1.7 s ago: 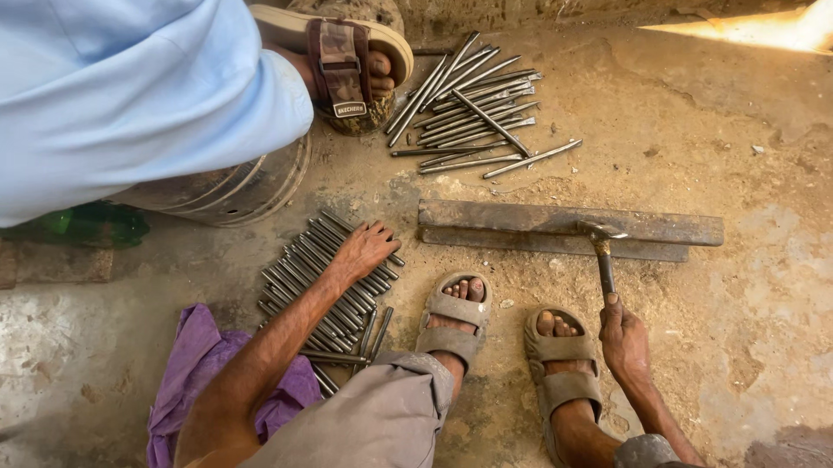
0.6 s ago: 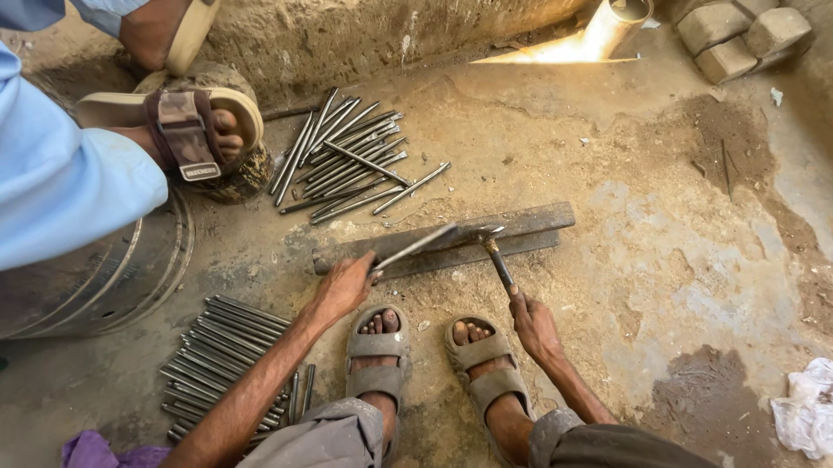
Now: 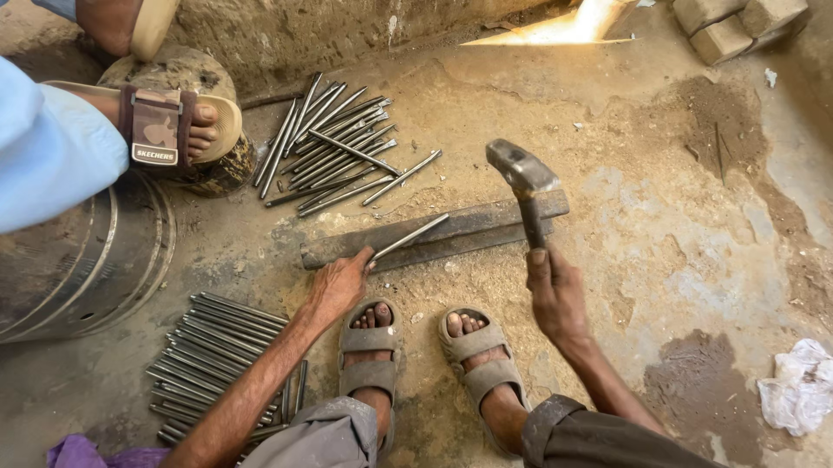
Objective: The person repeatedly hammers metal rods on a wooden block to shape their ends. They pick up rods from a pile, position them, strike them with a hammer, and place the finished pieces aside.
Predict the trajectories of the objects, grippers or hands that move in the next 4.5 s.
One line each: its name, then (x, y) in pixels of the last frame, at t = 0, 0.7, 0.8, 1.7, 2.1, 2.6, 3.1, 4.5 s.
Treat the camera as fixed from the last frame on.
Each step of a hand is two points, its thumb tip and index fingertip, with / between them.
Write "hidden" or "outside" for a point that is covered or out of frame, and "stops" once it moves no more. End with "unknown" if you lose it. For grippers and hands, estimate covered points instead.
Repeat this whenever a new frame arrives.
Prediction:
hammer: (530, 208) (479, 244) (487, 227) (490, 230) (494, 238) (495, 210) (509, 218) (486, 223)
left hand: (363, 269)/(367, 258) (369, 273)/(373, 256) (362, 276)/(372, 253) (373, 266)/(370, 251) (377, 255)/(365, 252) (362, 272)/(364, 263) (362, 272)/(364, 264) (376, 270)/(369, 258)
right hand: (535, 258)/(523, 272) (496, 275)/(496, 290) (506, 263)/(508, 292) (506, 270)/(508, 285) (511, 272)/(508, 292) (519, 253)/(511, 282) (533, 263)/(526, 291) (506, 260)/(506, 283)

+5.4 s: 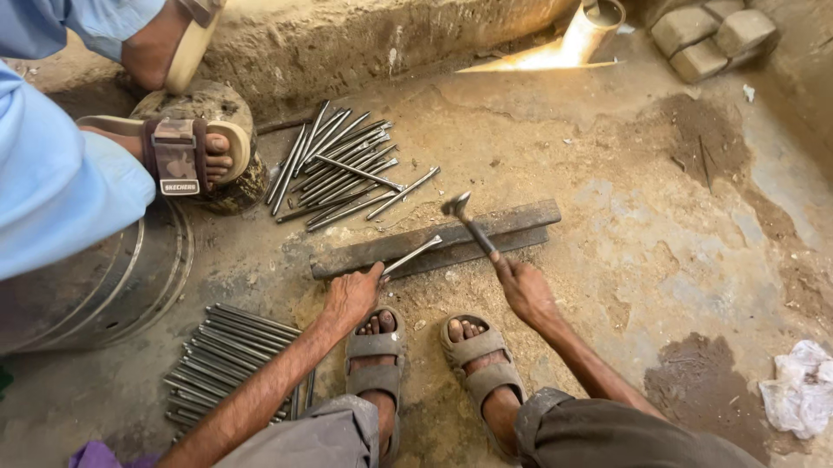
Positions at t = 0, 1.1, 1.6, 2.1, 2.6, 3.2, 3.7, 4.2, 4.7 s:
hammer: (474, 230) (475, 236) (481, 241) (489, 235) (453, 256) (464, 255) (493, 240) (473, 245) (474, 245)
left hand: (376, 281)/(373, 276) (392, 282)/(386, 277) (374, 283)/(384, 259) (376, 284)/(383, 265) (373, 287)/(383, 262) (376, 290)/(384, 261) (398, 284)/(396, 306) (399, 280)/(394, 291) (397, 279)/(393, 288)
right hand: (498, 261)/(500, 288) (499, 269)/(501, 286) (502, 279)/(504, 302) (502, 270)/(498, 294) (478, 283)/(489, 305) (491, 280)/(503, 301) (517, 273)/(516, 304) (492, 276)/(496, 299) (494, 273)/(502, 300)

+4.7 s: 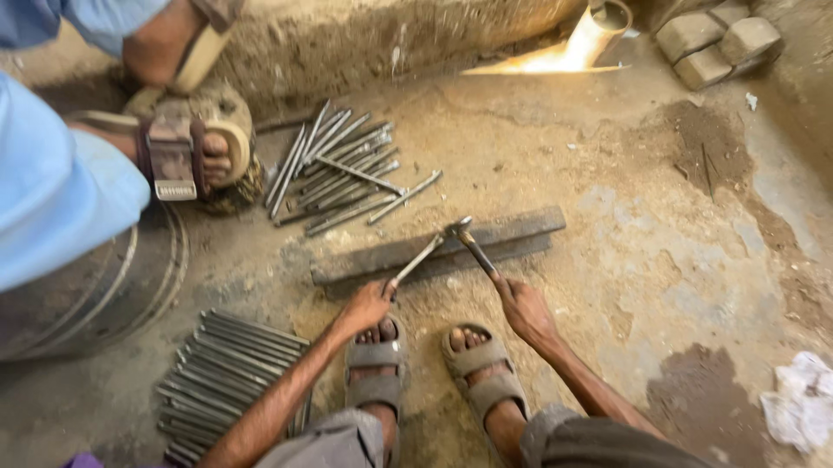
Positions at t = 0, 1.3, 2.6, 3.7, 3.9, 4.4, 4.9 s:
hammer: (475, 250) (487, 272) (465, 255) (495, 256) (497, 256) (516, 248) (521, 242)
steel rod: (415, 261) (409, 341) (409, 259) hidden hidden hidden hidden
left hand: (396, 283)/(392, 292) (413, 331)/(414, 326) (368, 273)/(371, 270) (343, 199)/(311, 167) (333, 229)/(303, 200) (282, 356)/(262, 348) (264, 323)/(274, 297)
right hand: (496, 279)/(503, 306) (504, 302)/(504, 333) (487, 279)/(493, 288) (510, 285)/(515, 306) (511, 285)/(515, 304) (527, 276)/(535, 302) (533, 267)/(542, 296)

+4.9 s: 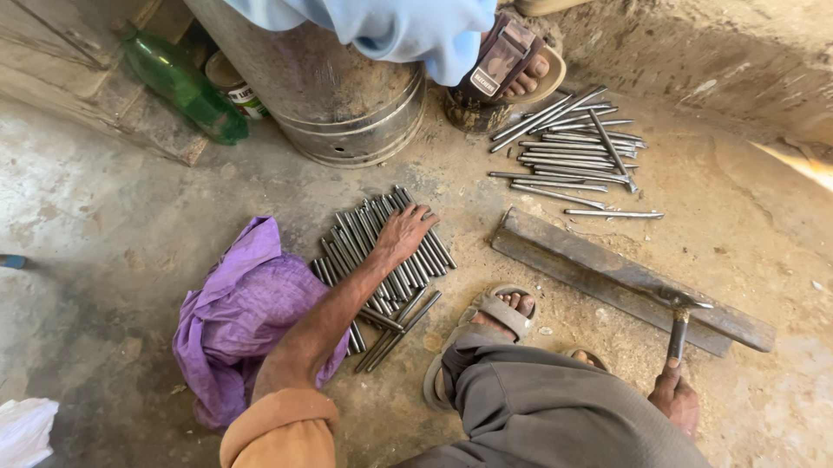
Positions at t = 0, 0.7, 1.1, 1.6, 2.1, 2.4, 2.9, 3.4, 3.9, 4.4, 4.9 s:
hammer: (678, 330) (669, 326) (654, 326) (672, 317) (648, 298) outside (794, 326) (659, 331) (829, 343) outside (652, 326)
steel rod: (428, 231) (421, 236) (546, 263) (588, 266) (584, 264) (587, 267) (587, 269) stops
left hand: (414, 228)/(434, 215) (409, 238)/(421, 222) (500, 267)/(506, 254) (547, 266)/(533, 259) (538, 263)/(523, 256) (538, 268)/(525, 261) (536, 271)/(525, 263) (540, 266)/(532, 256) (522, 263)/(526, 258) (522, 265)/(524, 260) (540, 278)/(529, 267)
right hand: (676, 360)/(657, 390) (665, 359)/(644, 390) (651, 360)/(637, 376) (672, 362)/(649, 375) (649, 338)/(634, 354) (756, 374)/(717, 356) (737, 364)/(700, 369) (660, 369)/(641, 389) (749, 384)/(702, 374) (791, 390)/(726, 373) (651, 356)/(632, 380)

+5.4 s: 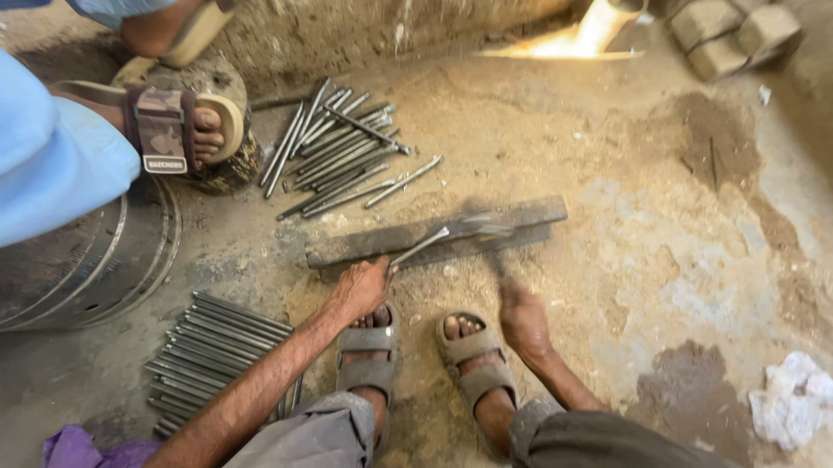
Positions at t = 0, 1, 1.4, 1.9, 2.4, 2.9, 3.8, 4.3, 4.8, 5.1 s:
hammer: (493, 252) (493, 229) (486, 238) (501, 234) (486, 242) (481, 241) (495, 193) (492, 223) (470, 236) (472, 230)
steel rod: (414, 250) (404, 244) (406, 252) (407, 249) (383, 291) (407, 243) stops
left hand: (393, 268)/(380, 270) (385, 265)/(381, 252) (374, 271)/(371, 267) (373, 265)/(371, 263) (380, 296)/(379, 290) (387, 274)/(379, 272) (377, 260)/(371, 264) stops
right hand: (506, 268)/(505, 284) (511, 263)/(515, 286) (504, 272)/(496, 295) (508, 260)/(504, 242) (502, 268)/(511, 295) (497, 269)/(503, 298) (514, 257)/(500, 271) (509, 263)/(501, 277) (489, 270)/(499, 295) (493, 262)/(497, 289)

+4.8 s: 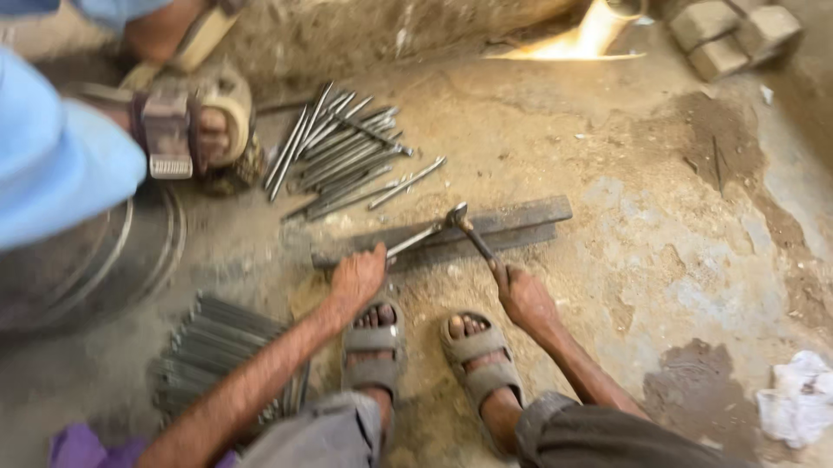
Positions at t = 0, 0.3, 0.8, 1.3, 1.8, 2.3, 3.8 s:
hammer: (474, 237) (475, 230) (458, 243) (474, 236) (456, 248) (459, 251) (473, 254)
left hand: (385, 258)/(372, 258) (380, 260)/(374, 262) (376, 265)/(375, 260) (377, 266)/(374, 265) (370, 269)/(367, 267) (369, 263)/(369, 252) (379, 273)/(378, 266)
right hand: (492, 270)/(503, 295) (497, 262)/(501, 289) (482, 275)/(488, 303) (498, 272)/(496, 294) (480, 279)/(488, 304) (481, 277)/(489, 302) (498, 285)/(494, 300)

